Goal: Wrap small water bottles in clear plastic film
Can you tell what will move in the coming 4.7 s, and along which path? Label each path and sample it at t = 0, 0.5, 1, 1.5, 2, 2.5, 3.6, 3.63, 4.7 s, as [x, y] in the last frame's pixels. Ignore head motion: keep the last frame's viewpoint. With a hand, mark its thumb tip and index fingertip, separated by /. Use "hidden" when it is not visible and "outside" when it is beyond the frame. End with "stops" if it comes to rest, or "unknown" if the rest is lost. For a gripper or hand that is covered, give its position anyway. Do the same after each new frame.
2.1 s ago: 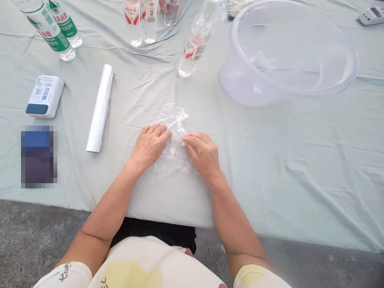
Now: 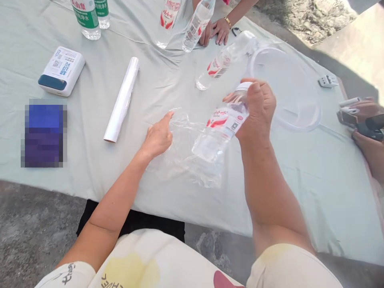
small water bottle with red label: [222, 126] [173, 142] [171, 142] [170, 141] [168, 139] [176, 143] [183, 147] [183, 147] [192, 156]
clear plastic film sheet: [187, 154] [185, 150] [185, 147] [185, 144] [184, 146] [190, 150] [191, 166] [191, 166] [202, 159]
left hand: [167, 135]/[176, 115] [154, 125]/[163, 111] [157, 136]/[148, 141] [152, 166]/[143, 156] [150, 163]/[143, 162] [145, 157]/[141, 165] [177, 174]/[180, 182] [177, 174]/[181, 183] [205, 215]/[204, 199]
right hand: [249, 82]/[240, 85] [184, 110]/[180, 118] [183, 116]/[177, 116] [182, 115]/[181, 117] [185, 117]/[185, 116] [180, 190]/[177, 186] [203, 122]/[187, 114] [199, 123]/[184, 119] [251, 146]/[238, 140]

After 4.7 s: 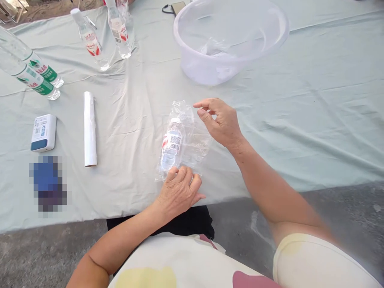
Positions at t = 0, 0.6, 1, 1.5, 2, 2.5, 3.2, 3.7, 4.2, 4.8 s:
small water bottle with red label: [172, 146] [178, 146] [186, 147] [188, 150] [214, 161] [191, 108] [153, 56] stops
clear plastic film sheet: [185, 142] [184, 149] [189, 147] [189, 151] [215, 161] [193, 108] [153, 56] stops
clear plastic film sheet: [215, 49] [215, 49] [215, 49] [215, 49] [215, 49] [215, 49] [215, 49] [215, 49] [194, 91] [164, 151]
left hand: [203, 195]/[195, 180] [214, 207]/[209, 192] [219, 246]/[219, 226] [190, 176]/[169, 159] [191, 179]/[193, 178] [173, 158]/[164, 141] [163, 152]/[167, 145] [162, 150]/[167, 145] [161, 150]/[165, 148] [139, 138]/[144, 142]
right hand: [194, 112]/[188, 112] [184, 134]/[185, 115] [213, 112]/[211, 111] [191, 115]/[182, 119] [218, 132]/[214, 135] [187, 61]/[190, 74] [129, 33]/[137, 32] [202, 63]/[206, 56] unknown

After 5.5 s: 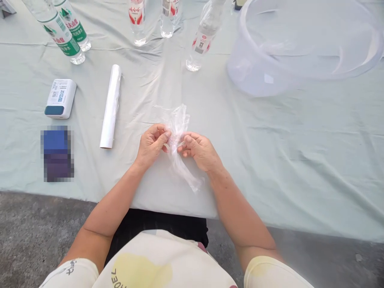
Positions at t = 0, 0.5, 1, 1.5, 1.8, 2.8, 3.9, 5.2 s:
clear plastic film sheet: [178, 146] [180, 144] [184, 149] [175, 158] [176, 146] [181, 148] [185, 160] [202, 142]
left hand: [172, 130]/[166, 135] [171, 129]/[167, 135] [186, 145]/[178, 146] [178, 136]/[175, 142] [163, 124]/[158, 132] [160, 123]/[157, 132] [145, 123]/[144, 132] [157, 140]/[167, 131]
right hand: [184, 135]/[180, 139] [185, 136]/[187, 142] [184, 136]/[185, 143] [179, 137]/[182, 144] [188, 131]/[190, 139] [189, 132]/[194, 133] [241, 162]/[239, 158] [209, 100]/[207, 97]

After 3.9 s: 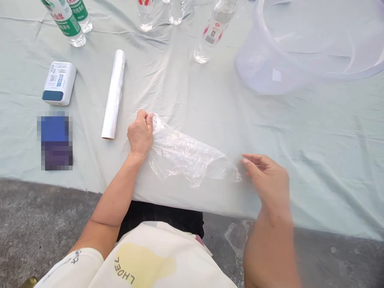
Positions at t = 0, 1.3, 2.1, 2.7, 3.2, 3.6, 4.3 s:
small water bottle with red label: [145, 11] [145, 11] [145, 11] [145, 11] [145, 11] outside [189, 167]
clear plastic film sheet: [187, 154] [203, 136] [198, 147] [196, 144] [179, 155] [186, 153] hidden
left hand: [149, 114]/[149, 123] [161, 132]/[171, 124] [170, 137]/[161, 124] [164, 160]/[158, 118] stops
right hand: [244, 158]/[242, 155] [217, 93]/[216, 90] [167, 181]/[161, 177] [214, 116]/[209, 109] [153, 35]/[161, 9] [136, 9]/outside [185, 154]/[179, 163]

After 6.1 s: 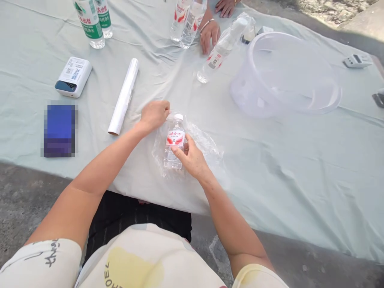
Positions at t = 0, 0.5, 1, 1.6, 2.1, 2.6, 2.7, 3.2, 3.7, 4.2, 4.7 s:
small water bottle with red label: [175, 142] [175, 141] [183, 141] [187, 141] [190, 141] [196, 142] [202, 143] [208, 144] [224, 149] [219, 150] [233, 153]
clear plastic film sheet: [189, 148] [196, 148] [204, 148] [211, 149] [206, 147] [210, 151] [213, 151] [217, 148] [225, 148] [219, 150] [233, 153]
left hand: [167, 112]/[168, 116] [163, 67]/[166, 71] [175, 165]/[160, 161] [183, 169]/[186, 161] [190, 169]/[194, 163] [214, 175]/[212, 173] [216, 175]/[212, 175] [225, 187]/[224, 181] [244, 209]/[247, 196] [240, 207]/[236, 206] [230, 182]/[225, 179]
right hand: [171, 145]/[177, 135] [179, 146]/[186, 129] [201, 125]/[201, 112] [207, 129]/[205, 130] [200, 109]/[194, 109] [214, 119]/[204, 119] [227, 115]/[216, 110] [216, 128]/[212, 126] [229, 132]/[224, 127] [225, 124]/[233, 131] [254, 121]/[259, 130]

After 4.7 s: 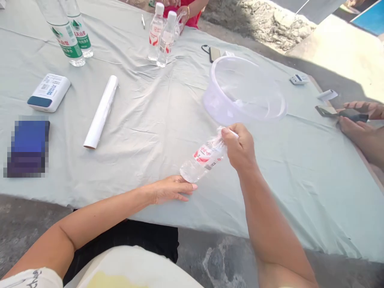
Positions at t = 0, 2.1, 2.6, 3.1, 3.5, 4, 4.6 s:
small water bottle with red label: [205, 157] [184, 69] stops
clear plastic film sheet: [205, 157] [184, 69] stops
clear plastic film sheet: hidden hidden [160, 130] [161, 133] [164, 127] [165, 137] [165, 146]
left hand: [200, 185]/[199, 183] [158, 130]/[163, 130] [163, 136]/[163, 136] [141, 125]/[139, 115] [150, 142]/[150, 139] [131, 124]/[137, 119] [143, 162]/[150, 132]

